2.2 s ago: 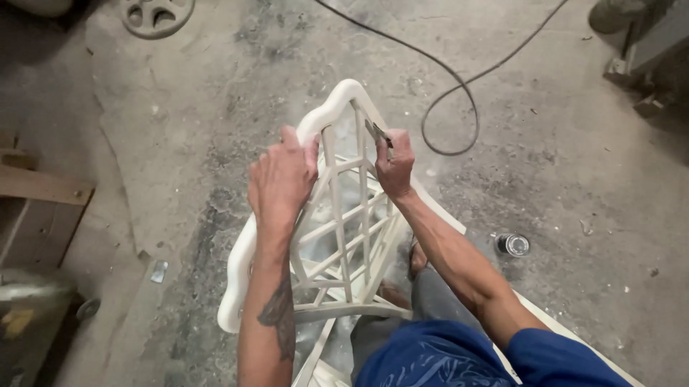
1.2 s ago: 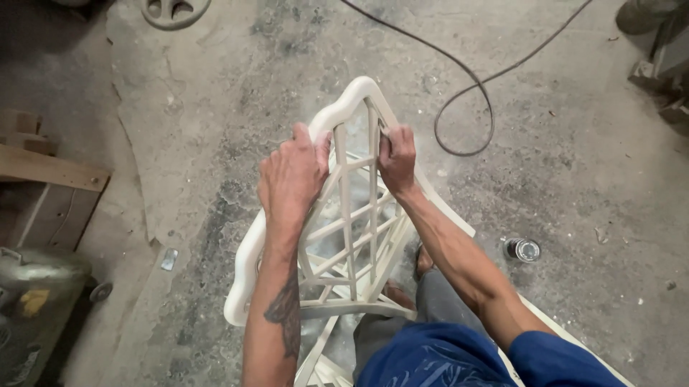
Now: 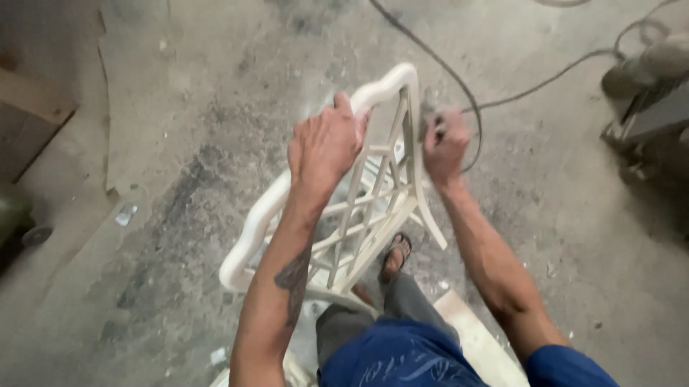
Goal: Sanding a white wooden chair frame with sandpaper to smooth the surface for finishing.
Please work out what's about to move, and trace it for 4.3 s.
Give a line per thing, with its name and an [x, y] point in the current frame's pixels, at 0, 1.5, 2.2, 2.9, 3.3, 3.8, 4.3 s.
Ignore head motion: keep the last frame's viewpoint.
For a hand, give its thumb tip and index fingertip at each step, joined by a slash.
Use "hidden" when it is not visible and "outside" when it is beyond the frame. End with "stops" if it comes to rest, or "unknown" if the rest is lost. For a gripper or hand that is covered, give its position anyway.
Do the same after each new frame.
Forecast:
white wooden lattice-back chair frame: [351, 204] [357, 194] [368, 196] [365, 194] [362, 191] [366, 203] [387, 214]
folded gray sandpaper: [433, 121] [373, 99] [374, 101] [377, 106] [393, 123] [418, 130] [459, 120]
left hand: [371, 114]/[345, 119] [354, 96]/[322, 105] [364, 100]/[331, 113] [361, 97]/[327, 110] [357, 97]/[324, 107] [403, 79]/[379, 94] [412, 114]/[385, 117]
right hand: [430, 114]/[432, 119] [388, 90]/[384, 97] [390, 82]/[386, 92] [381, 83]/[383, 93] [398, 108]/[390, 102] [403, 136]/[416, 121] [449, 117]/[449, 105]

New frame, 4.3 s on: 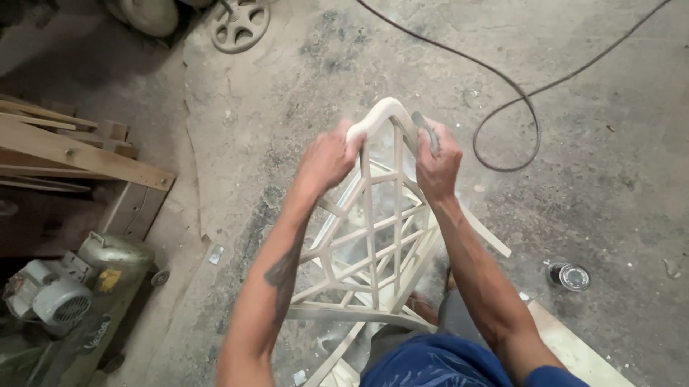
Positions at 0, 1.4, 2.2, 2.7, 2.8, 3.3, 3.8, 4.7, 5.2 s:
white wooden lattice-back chair frame: [369, 229] [370, 232] [365, 229] [366, 224] [362, 226] [362, 223] [351, 228] [338, 222] [340, 222]
folded gray sandpaper: [426, 131] [396, 120] [380, 132] [376, 130] [394, 113] [392, 113] [373, 115] [329, 135] [337, 127]
left hand: [369, 138]/[356, 144] [356, 159]/[346, 158] [343, 149]/[334, 154] [340, 148]/[331, 151] [336, 147]/[329, 150] [331, 143]/[330, 153] [276, 217]/[277, 208] [245, 199]/[261, 211] [248, 202]/[253, 220]
right hand: [415, 131]/[414, 120] [396, 143]/[387, 106] [393, 144]/[371, 117] [387, 143]/[367, 116] [397, 132]/[383, 101] [385, 140]/[376, 110] [377, 138]/[366, 102] [340, 150]/[322, 123] [362, 138]/[339, 104]

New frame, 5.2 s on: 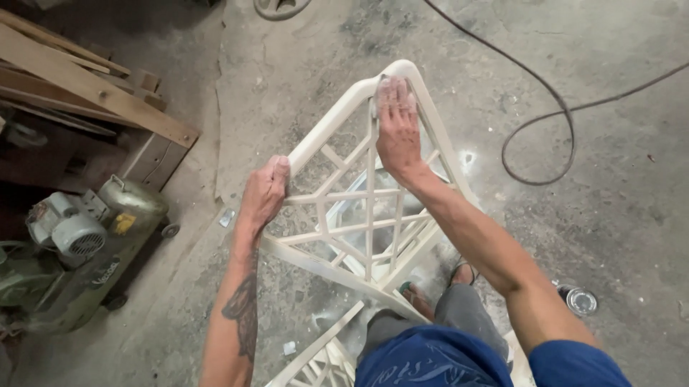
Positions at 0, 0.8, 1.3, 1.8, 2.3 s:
white wooden lattice-back chair frame: [370, 195] [374, 190] [376, 192] [372, 181] [344, 171]
folded gray sandpaper: [382, 99] [395, 94] [397, 80] [429, 134] [451, 180]
left hand: [284, 158]/[285, 178] [287, 160]/[288, 178] [286, 161]/[288, 180] [275, 153]/[279, 174] [245, 127]/[250, 152]
right hand: [405, 115]/[390, 74] [398, 118]/[390, 80] [398, 106]/[403, 66] [413, 144]/[435, 121] [433, 186]/[456, 167]

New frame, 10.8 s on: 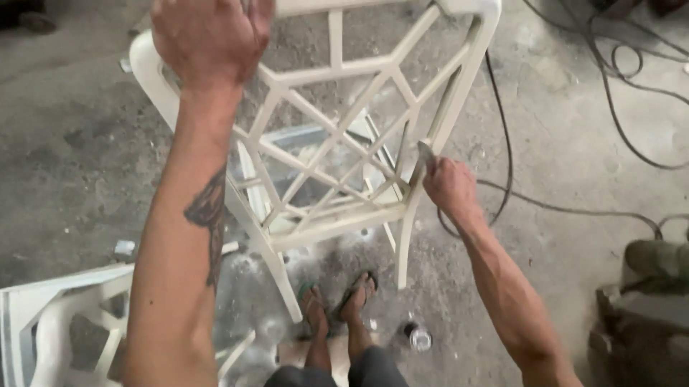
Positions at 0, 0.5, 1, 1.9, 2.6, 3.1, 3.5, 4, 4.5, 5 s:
white wooden lattice-back chair frame: hidden hidden [325, 128] [332, 124] [342, 127] [344, 128] [347, 123] [349, 119] [350, 118] [345, 128]
folded gray sandpaper: [427, 154] [440, 118] [458, 86] [467, 101] [463, 87] [468, 77] [465, 82] [476, 55] [481, 42] [468, 84]
right hand: [429, 159]/[435, 181] [442, 118]/[449, 117] [458, 70]/[466, 89] [454, 96]/[467, 97] [459, 82]/[461, 90] [466, 66]/[466, 73] [465, 71]/[461, 83] [475, 39]/[471, 54] [482, 29]/[479, 48] [466, 68]/[462, 82]

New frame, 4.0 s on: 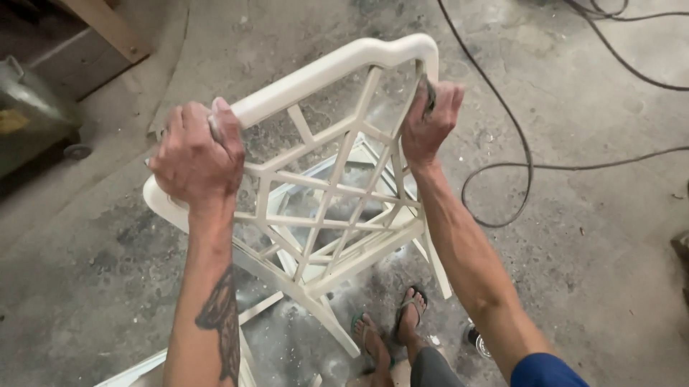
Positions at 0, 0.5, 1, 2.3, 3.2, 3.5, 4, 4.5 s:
white wooden lattice-back chair frame: [331, 188] [331, 187] [331, 194] [312, 197] [310, 200] [308, 198] [306, 200] [313, 199]
folded gray sandpaper: [428, 95] [428, 84] [433, 116] [437, 124] [432, 127] [439, 90] [432, 151] [428, 170]
left hand: [219, 104]/[207, 125] [216, 106]/[208, 131] [218, 106]/[208, 127] [212, 108]/[202, 121] [220, 111]/[204, 117] [214, 109]/[196, 110] [214, 113]/[203, 116] [220, 113]/[213, 141]
right hand: [421, 83]/[424, 93] [425, 74]/[428, 89] [426, 104]/[427, 115] [428, 116]/[431, 126] [425, 120]/[431, 131] [429, 87]/[432, 98] [425, 140]/[426, 149] [427, 167]/[432, 135]

